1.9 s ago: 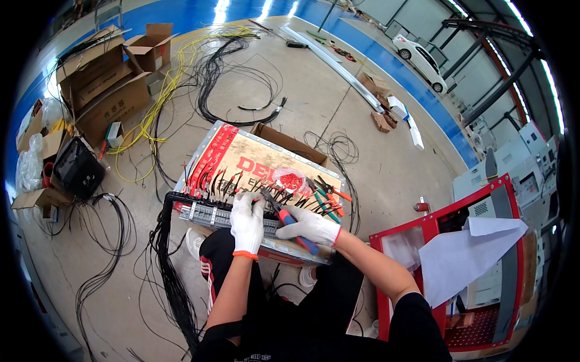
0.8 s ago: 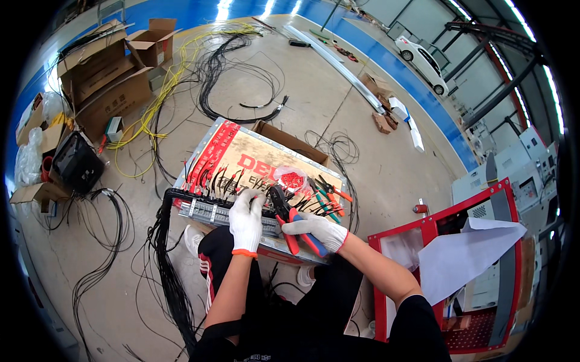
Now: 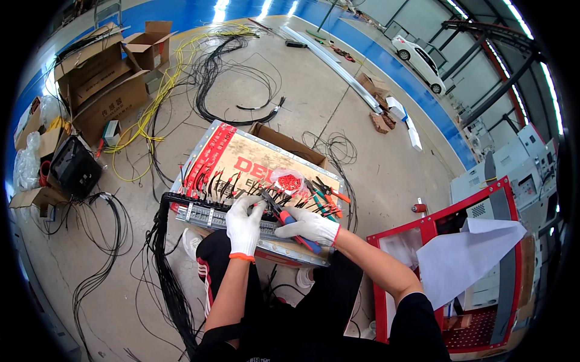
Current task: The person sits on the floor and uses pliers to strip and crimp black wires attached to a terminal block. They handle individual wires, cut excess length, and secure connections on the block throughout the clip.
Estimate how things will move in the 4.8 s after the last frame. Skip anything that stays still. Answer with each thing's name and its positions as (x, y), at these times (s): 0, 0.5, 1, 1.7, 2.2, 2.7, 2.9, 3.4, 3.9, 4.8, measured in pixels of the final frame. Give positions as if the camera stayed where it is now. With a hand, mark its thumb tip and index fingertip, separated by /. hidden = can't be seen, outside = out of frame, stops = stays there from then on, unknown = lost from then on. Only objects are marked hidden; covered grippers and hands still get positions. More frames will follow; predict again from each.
red and blue handled crimping pliers: (288, 219) (281, 220) (284, 215) (280, 210) (301, 267) (292, 296) (275, 239) (262, 221) (259, 210) (265, 219)
left hand: (261, 204)/(257, 199) (259, 204)/(256, 198) (258, 200)/(258, 197) (260, 202)/(258, 199) (236, 207)/(232, 199) (235, 200)/(235, 196) (234, 199)/(236, 195) (236, 199)/(236, 196) (237, 196)/(237, 194) (229, 194)/(226, 191)
right hand: (277, 230)/(284, 221) (272, 227)/(280, 224) (275, 219)/(283, 224) (277, 224)/(284, 215) (302, 267)/(287, 268) (295, 308)/(284, 306) (274, 258)/(270, 249) (256, 238)/(257, 228) (256, 231)/(262, 222) (260, 225)/(261, 230)

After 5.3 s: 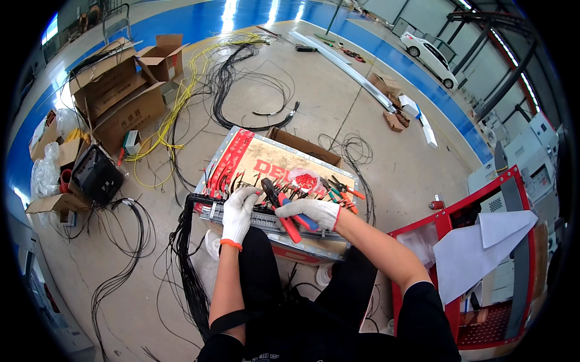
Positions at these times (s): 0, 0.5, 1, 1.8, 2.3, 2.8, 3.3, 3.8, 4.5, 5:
red and blue handled crimping pliers: (284, 207) (283, 209) (275, 204) (294, 221) (284, 224) (286, 204) stops
left hand: (254, 197)/(256, 192) (256, 197)/(256, 192) (254, 197)/(254, 192) (268, 196)/(250, 180) (250, 189)/(245, 187) (258, 192)/(256, 189) (259, 193)/(257, 191) (259, 193)/(256, 191) (257, 190)/(256, 186) (260, 193)/(258, 191)
right hand: (277, 212)/(277, 218) (277, 219)/(282, 222) (279, 220)/(284, 212) (292, 223)/(287, 228) (281, 230)/(277, 234) (278, 207)/(277, 212) (278, 213)/(281, 215) (279, 221)/(288, 214) (277, 206)/(277, 213) (276, 217)/(284, 213)

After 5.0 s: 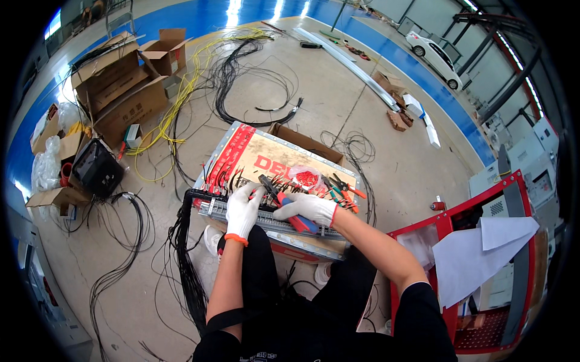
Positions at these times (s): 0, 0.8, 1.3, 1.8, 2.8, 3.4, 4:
red and blue handled crimping pliers: (285, 202) (294, 228) (302, 293) (276, 248) (261, 196) (271, 203) (274, 202)
left hand: (261, 189)/(259, 187) (259, 196)/(250, 182) (236, 183)/(226, 176) (234, 190)/(232, 184) (243, 186)/(240, 183) (239, 189)/(239, 182) (242, 192)/(243, 187)
right hand: (276, 214)/(284, 210) (291, 228)/(280, 233) (305, 302)/(289, 301) (275, 272)/(267, 250) (262, 218)/(269, 207) (266, 211)/(263, 213) (269, 206)/(269, 213)

